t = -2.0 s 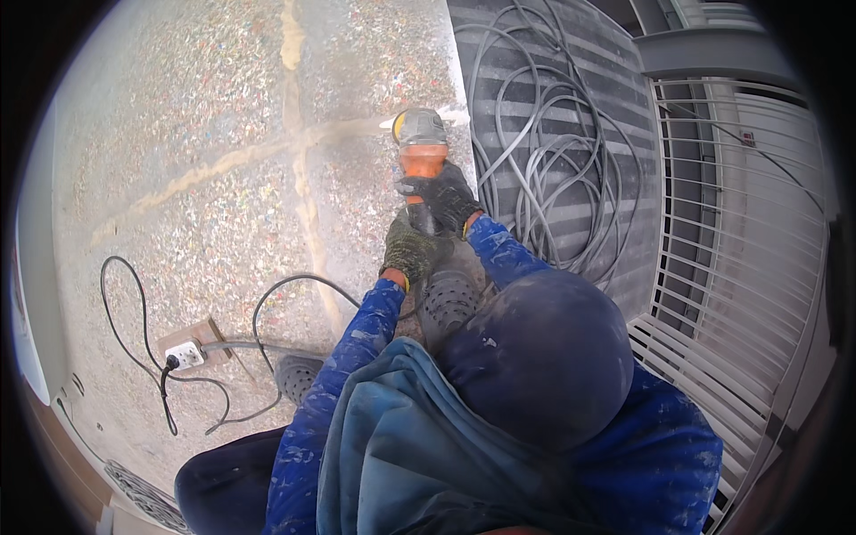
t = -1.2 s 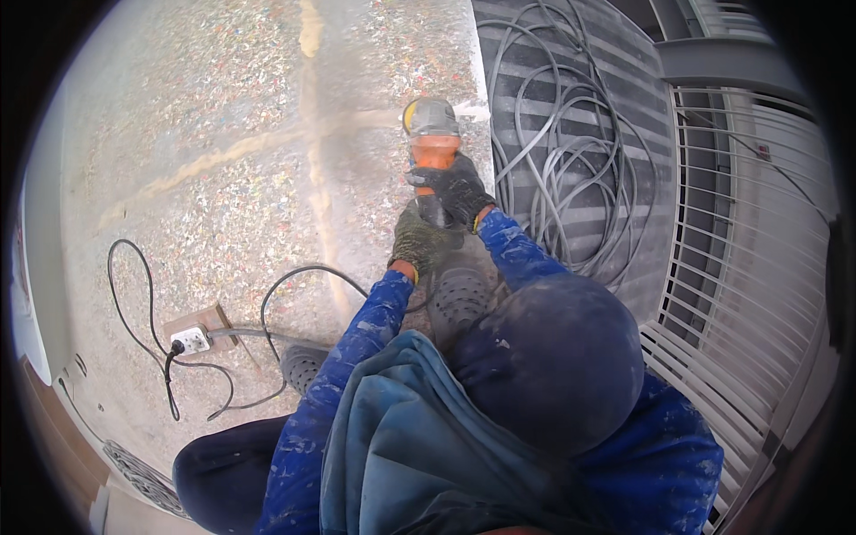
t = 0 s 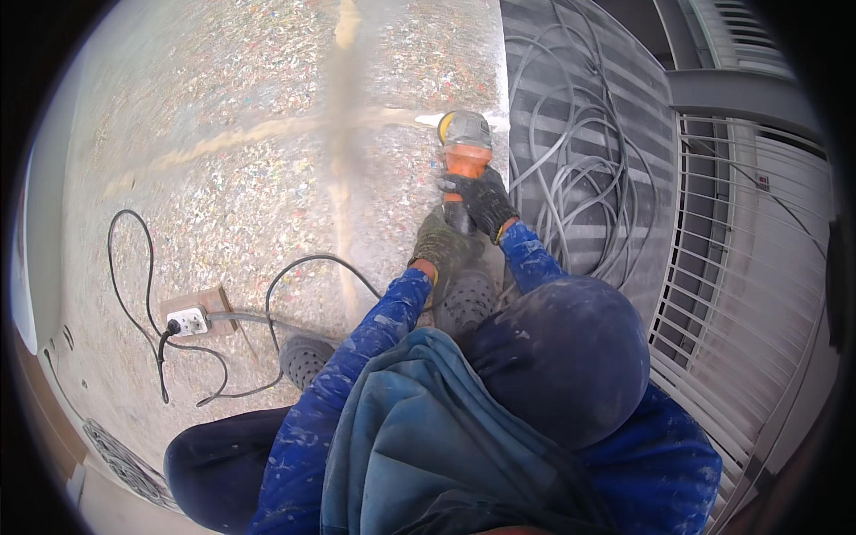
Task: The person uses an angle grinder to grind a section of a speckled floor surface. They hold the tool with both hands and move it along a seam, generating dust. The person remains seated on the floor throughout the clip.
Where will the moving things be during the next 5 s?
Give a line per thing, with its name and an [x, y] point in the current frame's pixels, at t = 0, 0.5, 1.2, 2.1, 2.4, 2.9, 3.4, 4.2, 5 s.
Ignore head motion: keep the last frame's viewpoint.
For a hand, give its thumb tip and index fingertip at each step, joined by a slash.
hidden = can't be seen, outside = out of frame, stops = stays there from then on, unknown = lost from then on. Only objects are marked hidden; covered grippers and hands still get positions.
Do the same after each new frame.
orange angle grinder: [465, 160] [414, 158] [478, 162] [468, 162] [465, 158] [457, 155] [454, 155] [458, 147] [466, 164]
left hand: [480, 244]/[452, 216] [444, 241]/[418, 213] [488, 245]/[461, 214] [477, 246]/[452, 216] [478, 242]/[451, 212] [472, 238]/[447, 208] [469, 237]/[443, 212] [477, 230]/[450, 202] [485, 238]/[459, 208]
right hand: [440, 180]/[450, 179] [390, 187]/[414, 169] [457, 186]/[460, 176] [444, 193]/[441, 178] [445, 180]/[442, 176] [433, 178]/[443, 171] [430, 177]/[437, 172] [436, 168]/[444, 166] [451, 173]/[450, 170]

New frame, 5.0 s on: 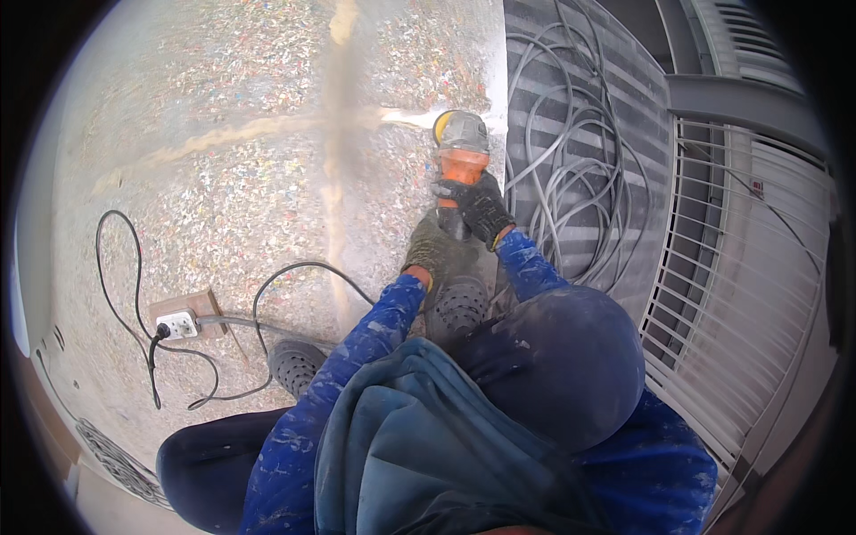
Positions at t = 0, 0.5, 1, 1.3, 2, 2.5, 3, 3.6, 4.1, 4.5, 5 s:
orange angle grinder: [461, 167] [487, 156] [483, 154] [430, 144] [407, 145] [425, 155] [452, 156] [462, 160] [456, 158] [433, 156] [472, 158]
left hand: [479, 244]/[453, 211] [483, 239]/[457, 207] [482, 236]/[456, 207] [452, 233]/[425, 205] [437, 233]/[407, 205] [450, 240]/[422, 212] [462, 240]/[438, 213] [469, 245]/[444, 215] [467, 244]/[442, 215] [459, 241]/[430, 215] [474, 238]/[438, 198]
right hand: [446, 176]/[445, 173] [457, 171]/[458, 172] [450, 175]/[456, 176] [404, 173]/[422, 161] [388, 176]/[404, 166] [403, 185]/[414, 175] [425, 179]/[427, 171] [432, 185]/[433, 173] [428, 179]/[433, 173] [409, 183]/[414, 174] [481, 146]/[460, 138]

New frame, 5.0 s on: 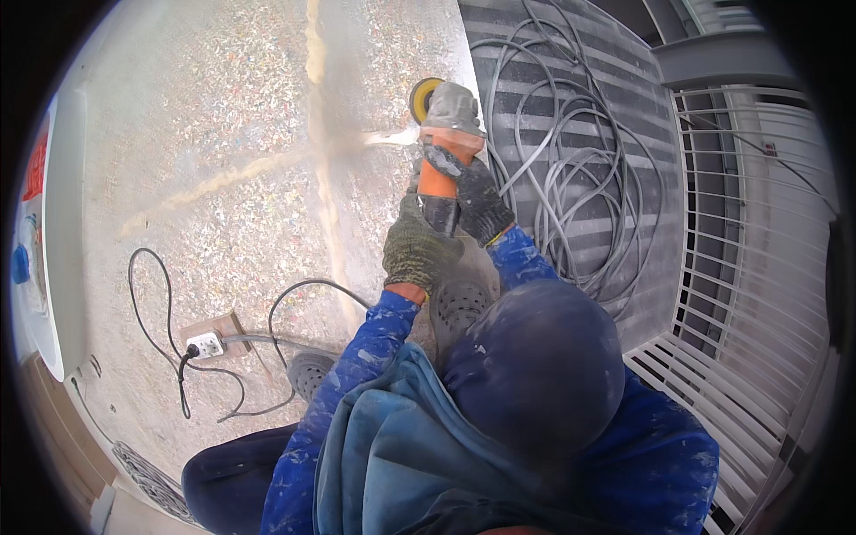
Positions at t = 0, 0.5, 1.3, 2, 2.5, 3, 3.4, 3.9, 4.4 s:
orange angle grinder: [443, 163] [456, 156] [478, 153] [471, 172] [481, 181] [494, 196] [513, 213] [500, 214] [477, 202]
left hand: [460, 239]/[422, 207] [471, 240]/[436, 213] [420, 489]/[445, 437] [413, 495]/[424, 430] [386, 417]/[395, 357] [488, 265]/[457, 224] [514, 276]/[482, 252] [503, 282]/[473, 248] [484, 272]/[460, 247]
right hand: [443, 149]/[429, 147] [455, 148]/[446, 142] [490, 159]/[456, 152] [514, 188]/[480, 181] [494, 173]/[463, 166] [500, 207]/[480, 196] [553, 262]/[538, 249] [562, 275]/[550, 263] [530, 196]/[526, 187]

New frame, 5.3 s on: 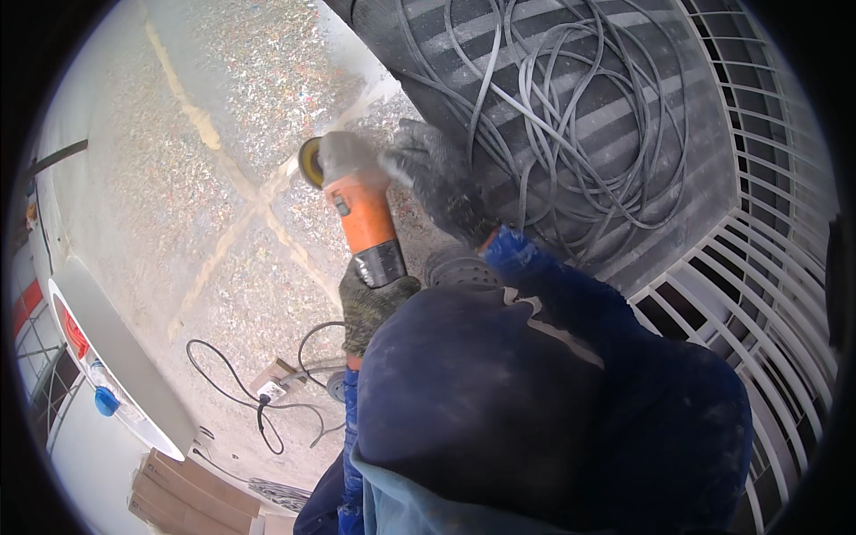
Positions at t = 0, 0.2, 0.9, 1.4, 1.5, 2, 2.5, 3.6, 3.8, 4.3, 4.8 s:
orange angle grinder: [362, 214] [395, 198] [487, 184] [485, 144] [475, 141] [477, 120] [477, 124] [475, 125] [474, 124] [475, 119] [473, 114]
left hand: [408, 275]/[387, 257] [429, 266]/[404, 248] [448, 253]/[415, 233] [475, 236]/[435, 219] [485, 230]/[443, 213] [545, 182]/[489, 171] [545, 182]/[489, 175] [532, 186]/[513, 183] [536, 180]/[520, 178] [542, 165]/[530, 163] [545, 168]/[525, 157]
right hand: [387, 172]/[400, 133] [394, 187]/[405, 142] [498, 173]/[509, 161] [490, 159]/[487, 138] [483, 174]/[473, 149] [500, 156]/[482, 132] [489, 156]/[467, 132] [471, 128]/[473, 110] [476, 130]/[478, 111] [484, 125]/[486, 107] [476, 105]/[473, 100]

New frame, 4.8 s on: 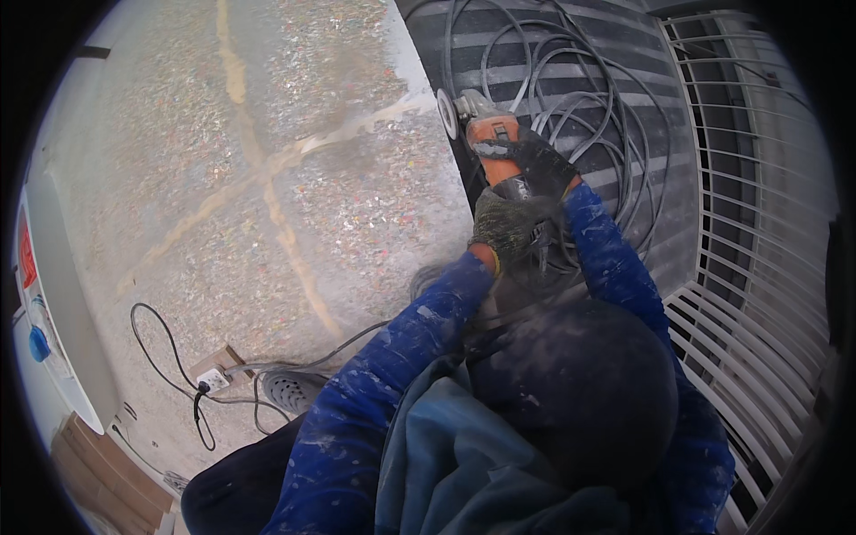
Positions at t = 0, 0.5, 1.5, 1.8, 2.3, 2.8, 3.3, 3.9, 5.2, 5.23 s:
left hand: [547, 209]/[528, 197] [545, 210]/[516, 201] [539, 212]/[518, 206] [542, 218]/[509, 205] [534, 216]/[498, 198] [526, 224]/[501, 209] [541, 210]/[530, 203] [551, 202]/[527, 193] [544, 194]/[523, 185] [543, 195]/[522, 186]
right hand: [502, 139]/[496, 135] [512, 155]/[504, 127] [518, 137]/[499, 143] [516, 145]/[511, 135] [511, 155]/[507, 129] [512, 177]/[507, 148] [518, 179]/[507, 159] [523, 173]/[509, 154] stops

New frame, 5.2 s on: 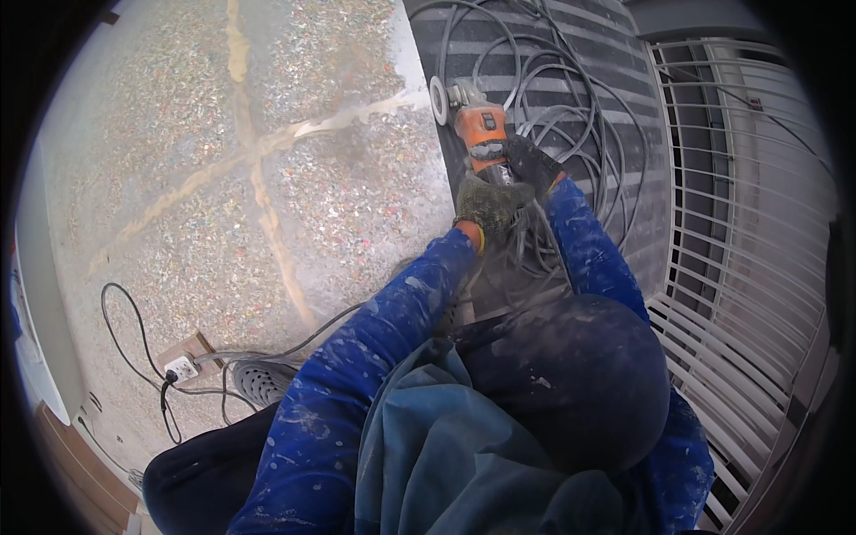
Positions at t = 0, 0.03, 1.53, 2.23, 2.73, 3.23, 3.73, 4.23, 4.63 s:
orange angle grinder: [483, 135] [483, 136] [479, 135] [479, 134] [484, 154] [458, 149] [438, 146] [454, 146] [433, 143]
left hand: [525, 190]/[505, 182] [524, 191]/[504, 182] [518, 188]/[507, 182] [517, 189]/[502, 182] [509, 214]/[512, 203] [480, 225]/[470, 204] [457, 221]/[454, 198] [463, 219]/[463, 196] [455, 215]/[453, 199]
right hand: [502, 165]/[491, 146] [501, 167]/[490, 147] [494, 165]/[483, 147] [492, 164]/[480, 149] [487, 161]/[473, 165] [441, 188]/[445, 167] [441, 193]/[441, 173] [441, 195]/[438, 177] [434, 195]/[425, 180]

